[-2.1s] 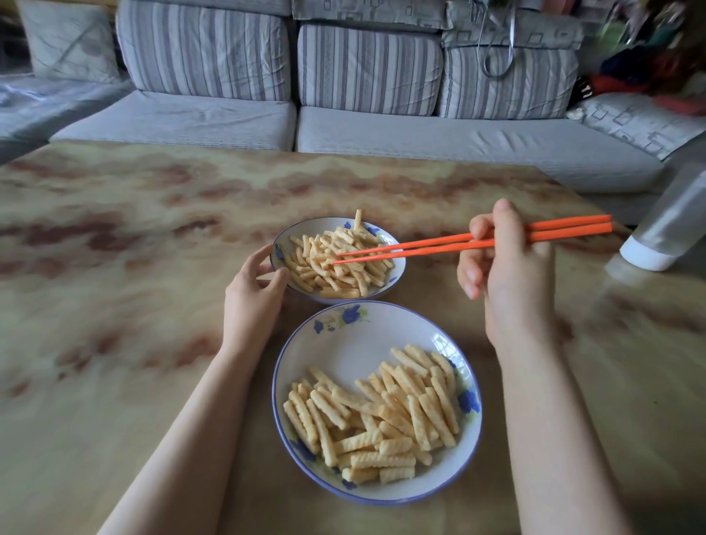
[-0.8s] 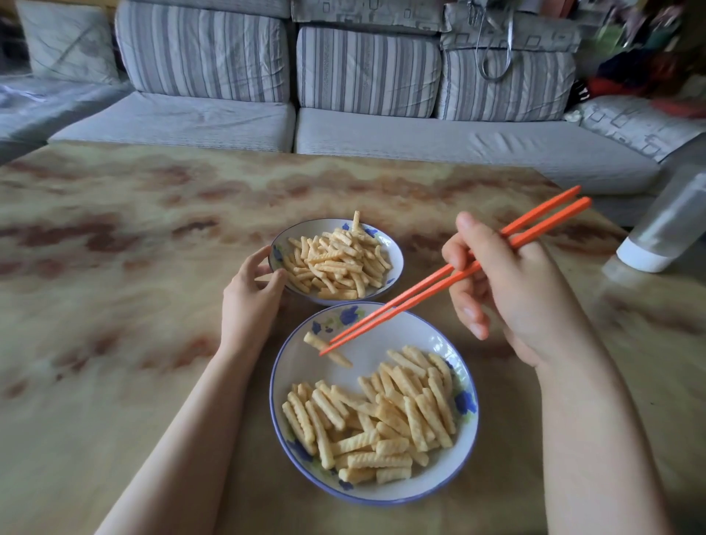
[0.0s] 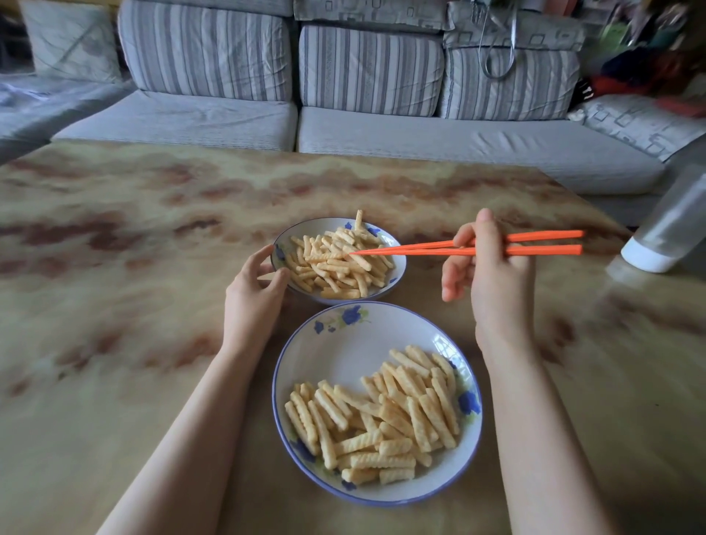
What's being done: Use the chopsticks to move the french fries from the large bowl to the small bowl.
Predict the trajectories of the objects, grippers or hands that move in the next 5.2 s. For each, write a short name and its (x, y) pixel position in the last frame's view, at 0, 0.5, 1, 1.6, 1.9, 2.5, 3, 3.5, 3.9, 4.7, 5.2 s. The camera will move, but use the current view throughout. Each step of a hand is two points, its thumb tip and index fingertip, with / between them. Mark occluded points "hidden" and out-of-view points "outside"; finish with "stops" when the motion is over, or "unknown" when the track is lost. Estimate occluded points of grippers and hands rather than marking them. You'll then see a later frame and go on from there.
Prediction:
pair of orange chopsticks: (468, 247) (465, 284) (444, 288) (478, 243) (432, 250) (475, 272) (454, 286) (456, 288) (476, 259) (477, 248) (450, 292)
pale french fry: (334, 398) (334, 398) (337, 378) (334, 263) (327, 274) hidden hidden hidden hidden hidden hidden
pale french fry: hidden hidden hidden (339, 371) (339, 371) (339, 371) (339, 371) (339, 363) (341, 302) hidden hidden
right hand: (484, 212)/(460, 247) (476, 220)/(476, 280) (446, 231)/(449, 283) (505, 212)/(492, 240) (455, 216)/(433, 247) (494, 216)/(486, 262) (466, 232)/(464, 277) (462, 232)/(465, 280) (495, 211)/(487, 254) (496, 205)/(482, 246) (451, 235)/(456, 287)

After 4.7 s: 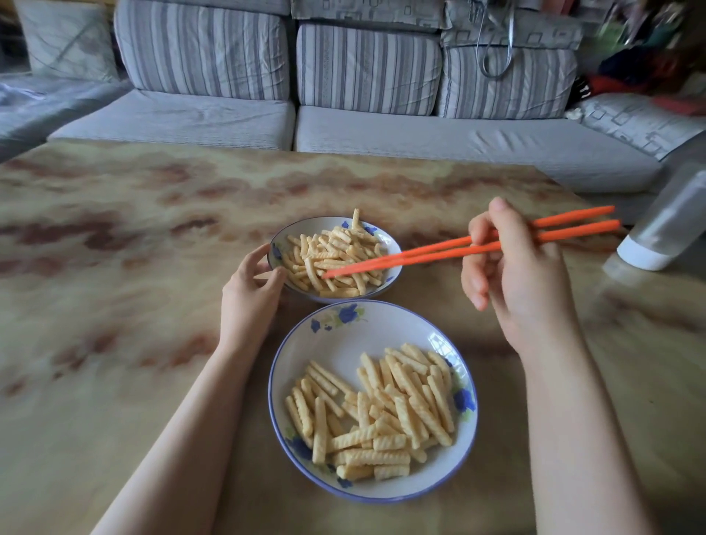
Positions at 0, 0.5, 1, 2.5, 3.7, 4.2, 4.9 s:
pair of orange chopsticks: (472, 246) (445, 290) (497, 243) (461, 261) (443, 296) (443, 292) (452, 251)
pale french fry: (329, 376) (333, 374) (366, 259) hidden hidden hidden hidden
pale french fry: (321, 381) (321, 381) (321, 381) (324, 317) hidden hidden hidden
pale french fry: hidden (328, 401) (328, 401) (328, 401) (328, 401) (339, 393) (339, 275)
right hand: (491, 204)/(477, 244) (446, 234)/(450, 285) (518, 208)/(499, 240) (475, 206)/(469, 255) (443, 236)/(450, 292) (442, 234)/(448, 289) (469, 215)/(447, 249)

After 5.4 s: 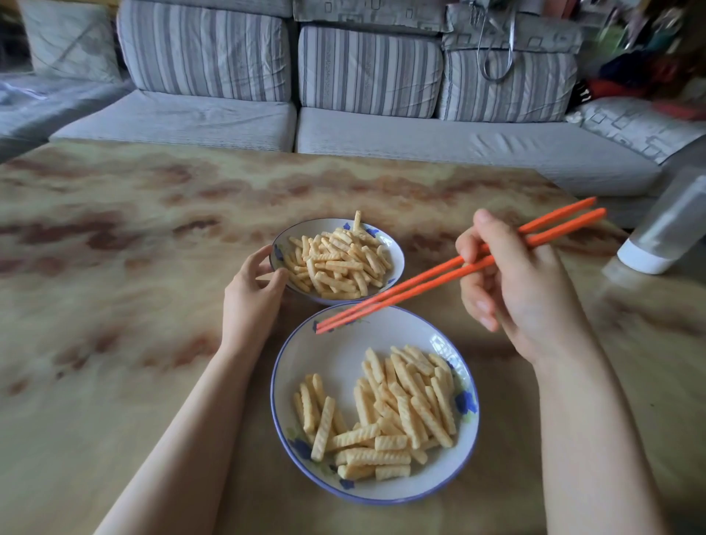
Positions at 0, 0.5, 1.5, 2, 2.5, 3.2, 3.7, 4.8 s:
pair of orange chopsticks: (460, 268) (431, 301) (454, 252) (465, 266) (430, 294) (462, 251) (474, 249) (499, 245)
pale french fry: (307, 407) (307, 407) (355, 248) hidden hidden hidden hidden hidden
curved french fry: (319, 390) (319, 390) (319, 390) (319, 390) (324, 379) (339, 262) hidden hidden
pale french fry: hidden hidden (314, 403) (314, 403) (314, 403) (314, 403) (314, 403) (345, 269)
right hand: (477, 213)/(469, 263) (432, 243)/(438, 297) (470, 224)/(445, 251) (478, 213)/(470, 264) (426, 240)/(431, 292) (478, 214)/(458, 249) (485, 204)/(471, 252) (515, 200)/(498, 243)

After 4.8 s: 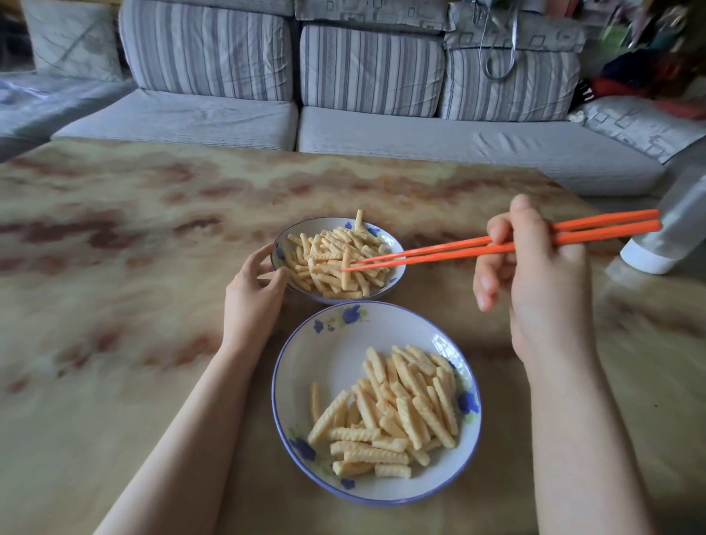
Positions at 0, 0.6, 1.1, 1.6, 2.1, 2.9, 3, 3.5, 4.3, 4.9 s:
pair of orange chopsticks: (502, 244) (466, 246) (443, 300) (443, 284) (483, 246) (471, 279) (465, 290) (443, 288) (455, 251) (464, 298)
pale french fry: (316, 403) (316, 403) (316, 403) (317, 365) (356, 250) hidden hidden hidden hidden hidden
long crinkle-cut fry: (329, 416) (329, 416) (329, 416) (329, 416) (329, 416) (329, 416) (329, 416) (314, 368) (343, 253) hidden
right hand: (518, 199)/(501, 242) (484, 209)/(458, 246) (440, 238)/(449, 298) (451, 222)/(453, 278) (502, 208)/(481, 245) (483, 216)/(479, 271) (475, 225)/(474, 282) (456, 223)/(461, 275) (476, 222)/(450, 249) (475, 233)/(481, 288)

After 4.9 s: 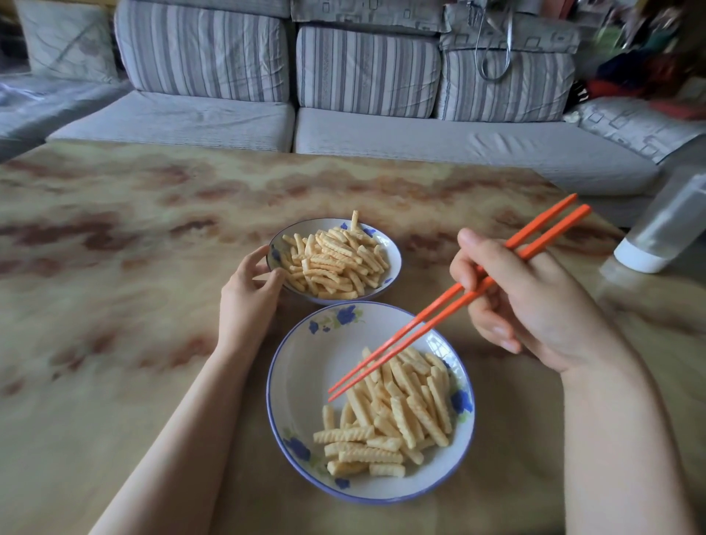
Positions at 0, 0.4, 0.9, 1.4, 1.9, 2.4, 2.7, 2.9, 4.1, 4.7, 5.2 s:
pair of orange chopsticks: (457, 298) (433, 316) (442, 265) (439, 252) (459, 265) (439, 313) (445, 284) (466, 253) (509, 268) (496, 252) (447, 249)
pale french fry: (329, 418) (319, 421) (310, 324) (335, 262) hidden hidden hidden hidden hidden hidden hidden
crinkle-cut french fry: (341, 435) (341, 435) (341, 435) (341, 435) (341, 435) (336, 424) (322, 368) (323, 293) hidden hidden hidden
pale french fry: (370, 364) (370, 364) (370, 364) (370, 364) (370, 364) (370, 364) (370, 364) (370, 364) (370, 364) (346, 286) (341, 260)
right hand: (467, 233)/(473, 288) (428, 257)/(445, 310) (454, 210)/(448, 262) (456, 218)/(431, 250) (472, 210)/(470, 262) (434, 251)/(451, 309) (451, 218)/(459, 276) (486, 201)/(475, 248) (504, 212)/(507, 267) (513, 205)/(504, 247) (464, 213)/(442, 249)

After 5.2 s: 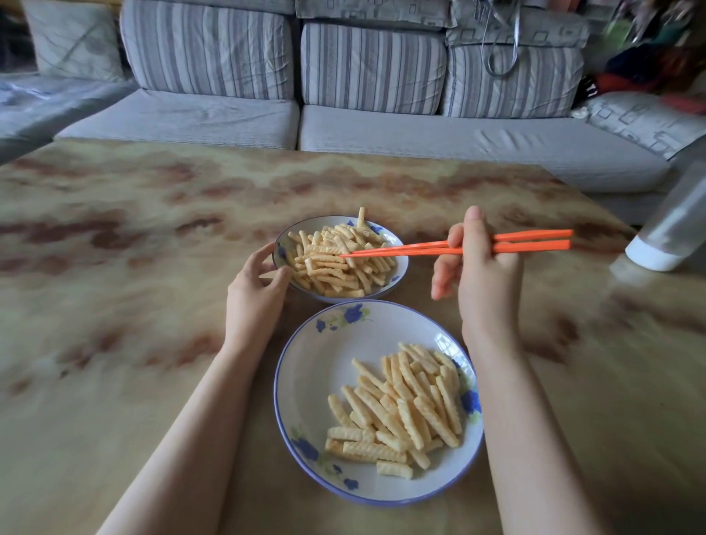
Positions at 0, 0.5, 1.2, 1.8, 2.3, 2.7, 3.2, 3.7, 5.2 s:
pair of orange chopsticks: (457, 247) (490, 240) (482, 286) (494, 241) (467, 246) (467, 299) (435, 304) (492, 242) (478, 275)
pale french fry: (370, 375) (370, 375) (368, 373) (358, 261) hidden hidden hidden hidden hidden
crinkle-cut french fry: (340, 411) (340, 411) (340, 411) (340, 411) (340, 411) (340, 411) (331, 414) (353, 264) hidden
pale french fry: (357, 405) (357, 405) (357, 405) (357, 405) (357, 405) (357, 405) (357, 405) (357, 405) (338, 350)
right hand: (474, 211)/(452, 247) (504, 201)/(484, 240) (478, 231)/(485, 282) (513, 201)/(499, 237) (484, 207)/(464, 246) (469, 238)/(480, 293) (429, 241)/(444, 298) (510, 200)/(492, 241) (483, 214)/(492, 271)

